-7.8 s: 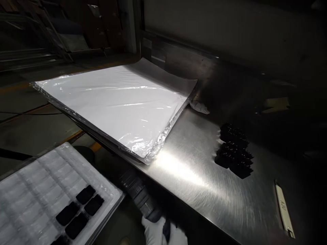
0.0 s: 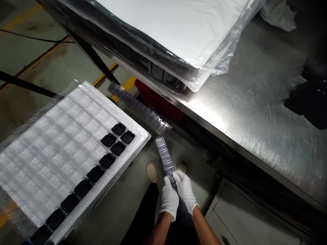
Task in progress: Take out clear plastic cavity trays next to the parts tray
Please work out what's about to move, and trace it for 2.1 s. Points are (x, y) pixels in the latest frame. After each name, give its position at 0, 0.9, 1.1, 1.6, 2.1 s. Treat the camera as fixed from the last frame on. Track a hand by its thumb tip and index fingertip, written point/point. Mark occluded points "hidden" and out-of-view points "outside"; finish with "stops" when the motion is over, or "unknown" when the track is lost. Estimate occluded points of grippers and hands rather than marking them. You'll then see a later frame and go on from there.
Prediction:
clear plastic cavity tray: (166, 160) (189, 171) (192, 173) (185, 187) (201, 194)
right hand: (172, 172)/(171, 178) (180, 182)/(182, 190) (183, 183)/(185, 191) (200, 194)/(201, 201) (241, 213)/(243, 213)

